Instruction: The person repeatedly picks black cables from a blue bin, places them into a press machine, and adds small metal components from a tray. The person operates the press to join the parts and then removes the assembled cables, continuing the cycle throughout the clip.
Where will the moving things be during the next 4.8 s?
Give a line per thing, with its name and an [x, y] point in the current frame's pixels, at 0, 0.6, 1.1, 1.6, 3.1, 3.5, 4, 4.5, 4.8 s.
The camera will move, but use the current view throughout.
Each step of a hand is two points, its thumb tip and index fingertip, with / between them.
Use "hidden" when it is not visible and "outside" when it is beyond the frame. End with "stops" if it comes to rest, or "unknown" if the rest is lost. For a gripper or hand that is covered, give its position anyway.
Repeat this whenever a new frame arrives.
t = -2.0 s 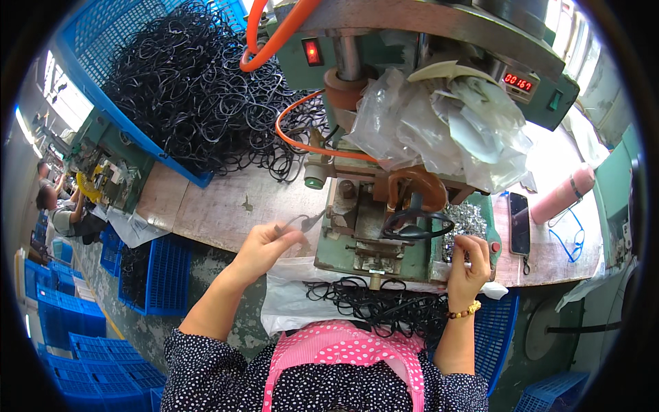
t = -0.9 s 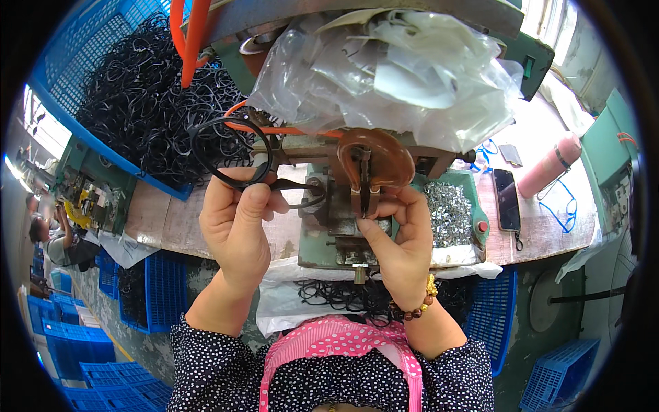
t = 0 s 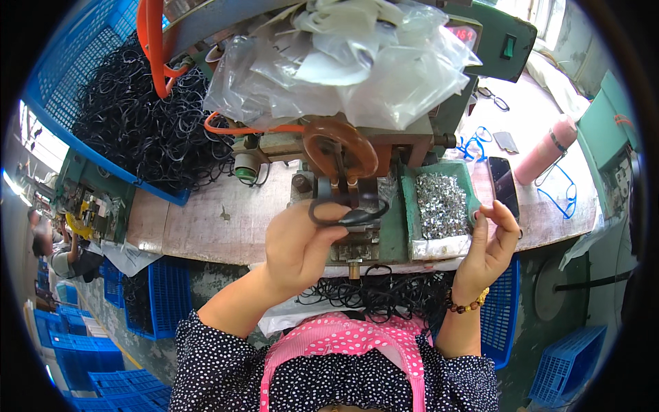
black eyeglass frame: [350, 214] [385, 209] [387, 205] [387, 205] hidden hidden hidden hidden hidden
black eyeglass frame: hidden hidden [254, 173] [249, 214] [265, 182] [360, 201] [366, 211] [387, 206] [387, 206]
black eyeglass frame: hidden hidden hidden hidden hidden [270, 179] [270, 179] [276, 193] [277, 197]
left hand: [340, 228]/[342, 214] [356, 234]/[350, 212] [264, 188]/[253, 182] [239, 219]/[241, 208] [257, 203]/[266, 193] [337, 220]/[338, 208] [354, 232]/[346, 219] [284, 187]/[281, 175] [284, 210]/[281, 204]
right hand: [481, 218]/[494, 202] [430, 216]/[433, 215] [440, 213]/[441, 208] [442, 215]/[442, 210] [353, 213]/[368, 177] [414, 207]/[423, 181] [437, 224]/[441, 213] [441, 211]/[444, 211] [442, 214]/[443, 210]

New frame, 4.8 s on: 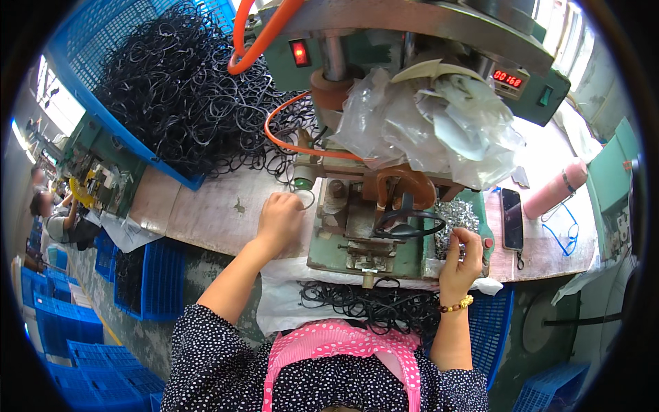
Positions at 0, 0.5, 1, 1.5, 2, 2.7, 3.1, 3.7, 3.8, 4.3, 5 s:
black eyeglass frame: [297, 198] [287, 215] [260, 206] [286, 169] [388, 214] [412, 221] [424, 220] [424, 220] [424, 220] hidden hidden
black eyeglass frame: hidden hidden hidden hidden hidden hidden hidden [283, 205] [281, 209] [289, 209] [282, 164]
left hand: [300, 211]/[298, 205] [285, 205]/[284, 208] [248, 202]/[266, 203] [280, 183]/[286, 168] [376, 235]/[378, 221] [366, 234]/[366, 213] [307, 187]/[314, 170] [283, 233]/[276, 228] [277, 215]/[268, 214] [280, 208]/[281, 213] [265, 175]/[277, 157]
right hand: [455, 237]/[456, 233] [452, 241]/[452, 237] [438, 235]/[443, 229] [379, 227]/[404, 193] [443, 231]/[459, 210] [444, 235]/[447, 234] [453, 234]/[457, 238] [454, 238]/[455, 234] [454, 238]/[454, 233] [452, 243]/[451, 239] [379, 227]/[406, 190]

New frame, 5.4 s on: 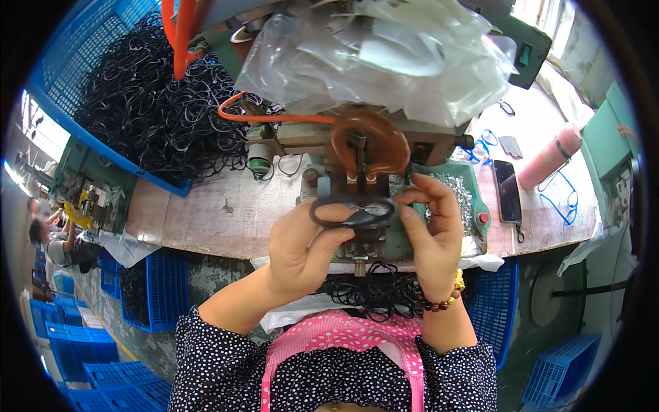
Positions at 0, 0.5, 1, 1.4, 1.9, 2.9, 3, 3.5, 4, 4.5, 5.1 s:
black eyeglass frame: [352, 213] [371, 217] [405, 205] [405, 205] [405, 205] hidden hidden hidden hidden hidden hidden
black eyeglass frame: hidden hidden hidden [262, 177] [252, 197] [251, 158] [254, 161] [377, 208] [383, 216] [388, 202] [388, 202]
black eyeglass frame: hidden hidden hidden hidden hidden hidden hidden [249, 185] [249, 185] [249, 185] [259, 212]
left hand: [339, 229]/[345, 216] [363, 235]/[363, 214] [295, 188]/[295, 169] [285, 192]/[273, 183] [243, 192]/[247, 193] [235, 171]/[248, 154] [237, 176]/[248, 160] [352, 223]/[353, 210] [368, 233]/[365, 213] [256, 204]/[251, 189] [262, 202]/[261, 207]
right hand: [403, 211]/[414, 177] [449, 224]/[455, 208] [446, 211]/[450, 211] [448, 212]/[448, 210] [452, 215]/[450, 210] [365, 212]/[382, 178] [362, 212]/[382, 174] [441, 210]/[454, 184] [431, 221]/[438, 213] [449, 214]/[451, 212] [447, 218]/[444, 213]

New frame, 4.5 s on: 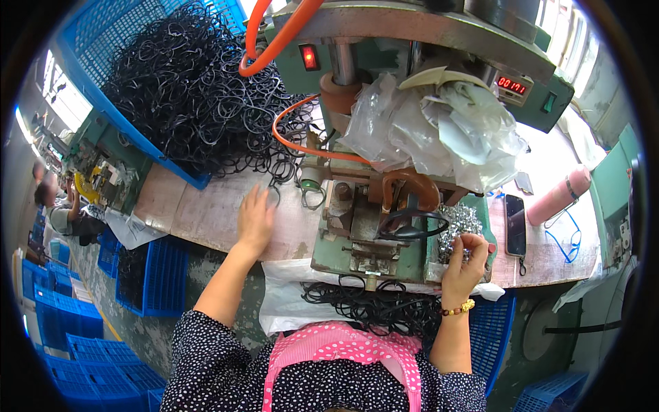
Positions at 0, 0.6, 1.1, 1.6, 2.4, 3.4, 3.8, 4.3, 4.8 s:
black eyeglass frame: [274, 186] [282, 216] [273, 204] [302, 170] [404, 229] [415, 225] [415, 225] [415, 225] hidden
black eyeglass frame: hidden hidden hidden hidden hidden [289, 184] [279, 183] [250, 188] [299, 175]
left hand: [274, 207]/[272, 193] [283, 207]/[281, 211] [270, 198]/[280, 203] [291, 180]/[292, 165] [384, 246]/[383, 229] [282, 208]/[286, 200] [263, 199]/[266, 193] [252, 194]/[256, 189] [286, 186]/[295, 175]
right hand: [459, 241]/[462, 240] [457, 245]/[455, 239] [457, 241]/[461, 234] [384, 231]/[408, 198] [479, 242]/[488, 228] [462, 243]/[463, 240] [457, 244]/[457, 236] [459, 241]/[459, 237] [403, 232]/[407, 227]

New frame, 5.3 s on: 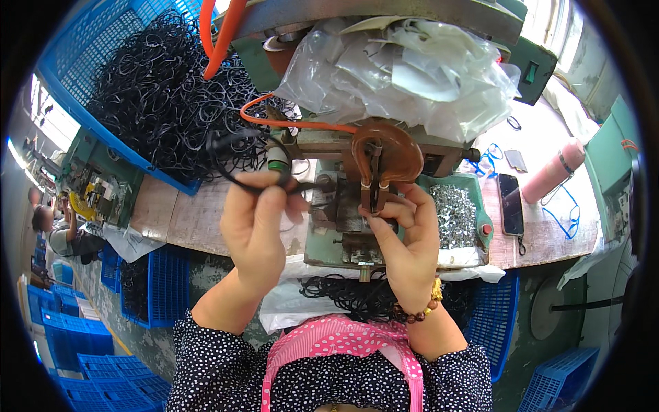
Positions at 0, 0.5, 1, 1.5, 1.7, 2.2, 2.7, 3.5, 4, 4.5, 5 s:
black eyeglass frame: [266, 172] [384, 216] [397, 213] [399, 213] [399, 213] [399, 213] hidden hidden hidden hidden hidden
black eyeglass frame: hidden hidden hidden [290, 191] [292, 188] [242, 175] [324, 210] [368, 222] [381, 220] [367, 194] [328, 161]
left hand: [282, 201]/[286, 187] [372, 236]/[370, 219] [383, 237]/[378, 215] [285, 185]/[279, 181] [285, 188]/[278, 184] [241, 189]/[251, 190] [293, 224]/[307, 203] [350, 235]/[354, 223] [363, 234]/[364, 221] [356, 225]/[356, 209] [269, 361]/[268, 357]
right hand: [376, 223]/[392, 189] [466, 224]/[473, 207] [438, 229]/[441, 227] [451, 223]/[453, 221] [451, 224]/[452, 220] [449, 230]/[448, 225] [428, 221]/[433, 216] [409, 221]/[415, 190] [474, 230]/[480, 217] [438, 345]/[441, 338] outside

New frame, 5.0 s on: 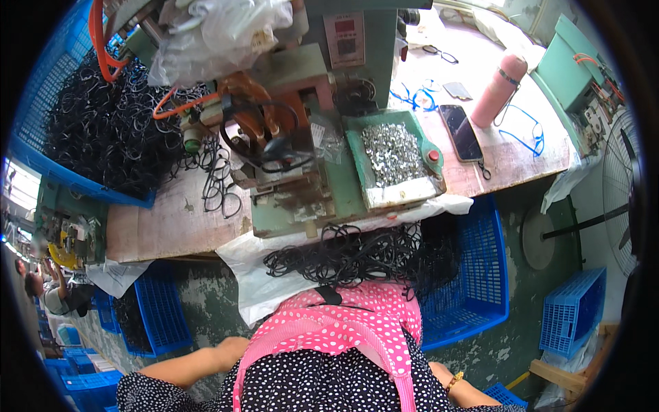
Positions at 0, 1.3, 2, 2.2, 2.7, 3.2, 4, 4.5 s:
left hand: [260, 351]/[260, 348] [275, 353]/[278, 354] [276, 372]/[278, 373] [266, 368]/[264, 368] [271, 301]/[264, 302] [278, 314]/[275, 311] outside [262, 285]/[267, 291]
right hand: [413, 376]/[413, 375] [406, 389]/[404, 389] [420, 384]/[424, 384] [430, 368]/[436, 364] [322, 292]/[318, 270] [432, 245]/[429, 230] outside [404, 301]/[408, 290]

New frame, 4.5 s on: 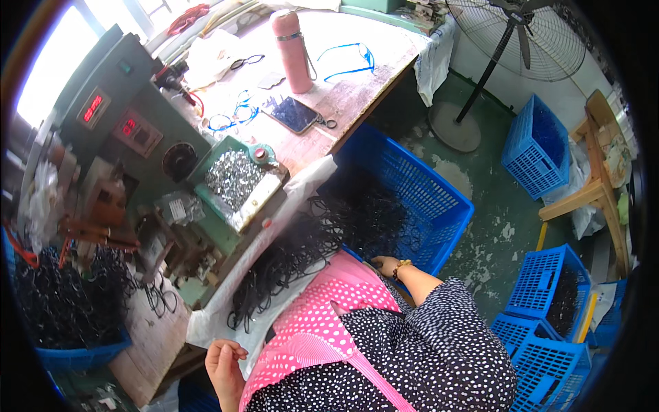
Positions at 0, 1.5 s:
left hand: [225, 346]/[233, 347] [262, 332]/[270, 331]
right hand: [374, 269]/[372, 259] [371, 208]/[369, 201]

